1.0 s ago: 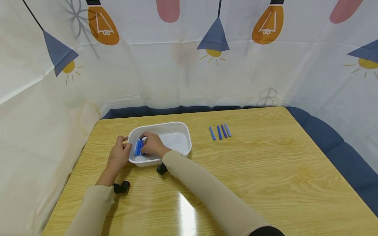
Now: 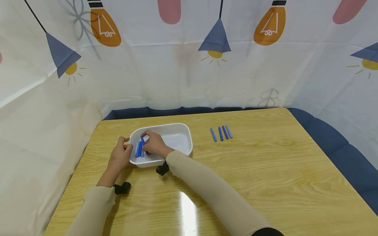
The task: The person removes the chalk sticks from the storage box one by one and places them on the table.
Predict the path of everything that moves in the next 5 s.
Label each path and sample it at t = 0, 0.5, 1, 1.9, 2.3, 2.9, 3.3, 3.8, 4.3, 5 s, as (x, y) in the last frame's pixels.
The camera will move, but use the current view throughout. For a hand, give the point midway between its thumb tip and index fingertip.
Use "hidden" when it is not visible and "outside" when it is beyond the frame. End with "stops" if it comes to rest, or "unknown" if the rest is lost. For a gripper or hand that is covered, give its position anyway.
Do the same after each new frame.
dark blue chalk stick: (145, 145) (153, 142) (158, 138) (165, 132) (174, 128) (189, 125) (197, 128) (205, 132) (210, 133) (211, 135)
right hand: (140, 144) (148, 141) (154, 137) (160, 129) (171, 124) (187, 122) (195, 124) (203, 129) (208, 131) (209, 132)

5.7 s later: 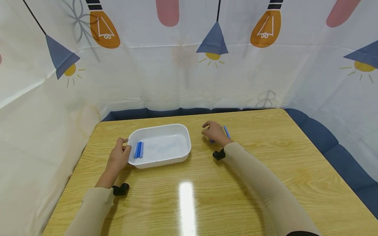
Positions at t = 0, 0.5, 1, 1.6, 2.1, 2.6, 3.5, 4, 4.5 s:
right hand: (203, 130) (202, 123) (199, 117) (188, 114) (178, 114) (175, 115) (167, 119) (163, 122) (159, 125)

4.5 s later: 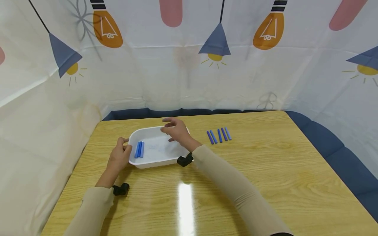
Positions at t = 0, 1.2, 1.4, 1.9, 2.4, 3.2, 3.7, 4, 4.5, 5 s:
right hand: (160, 125) (151, 133) (150, 133) (147, 135) (144, 137) (140, 140) (141, 146) stops

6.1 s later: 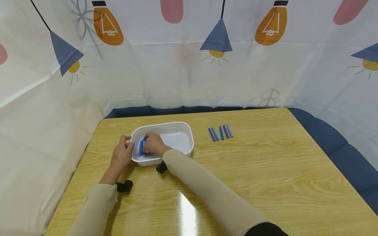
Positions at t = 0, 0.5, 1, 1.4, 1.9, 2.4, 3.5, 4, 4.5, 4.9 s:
light blue chalk stick: (145, 148) (144, 147) (142, 147) (141, 147) (142, 145) (143, 144) (148, 137) (152, 136) (157, 134) (159, 131)
right hand: (141, 148) (141, 147) (141, 147) (140, 149) (140, 149) (139, 143) (144, 134) (148, 133) (153, 130) (155, 128)

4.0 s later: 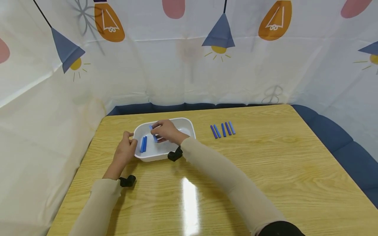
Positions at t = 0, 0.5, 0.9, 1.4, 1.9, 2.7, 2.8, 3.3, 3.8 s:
light blue chalk stick: (154, 134) (158, 131) (160, 129) (164, 127) (174, 123) (189, 118) (191, 117) (200, 115) (209, 116)
right hand: (150, 131) (155, 128) (157, 125) (161, 123) (172, 118) (187, 114) (189, 113) (198, 111) (208, 112)

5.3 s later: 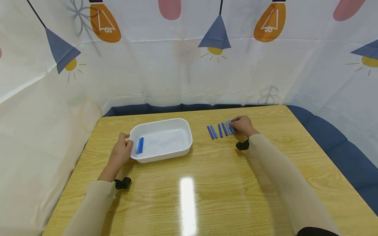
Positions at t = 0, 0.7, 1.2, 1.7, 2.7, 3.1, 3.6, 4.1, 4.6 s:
right hand: (232, 123) (233, 125) (234, 123) (231, 119) (216, 116) (207, 115) (193, 116) (176, 119) (160, 128)

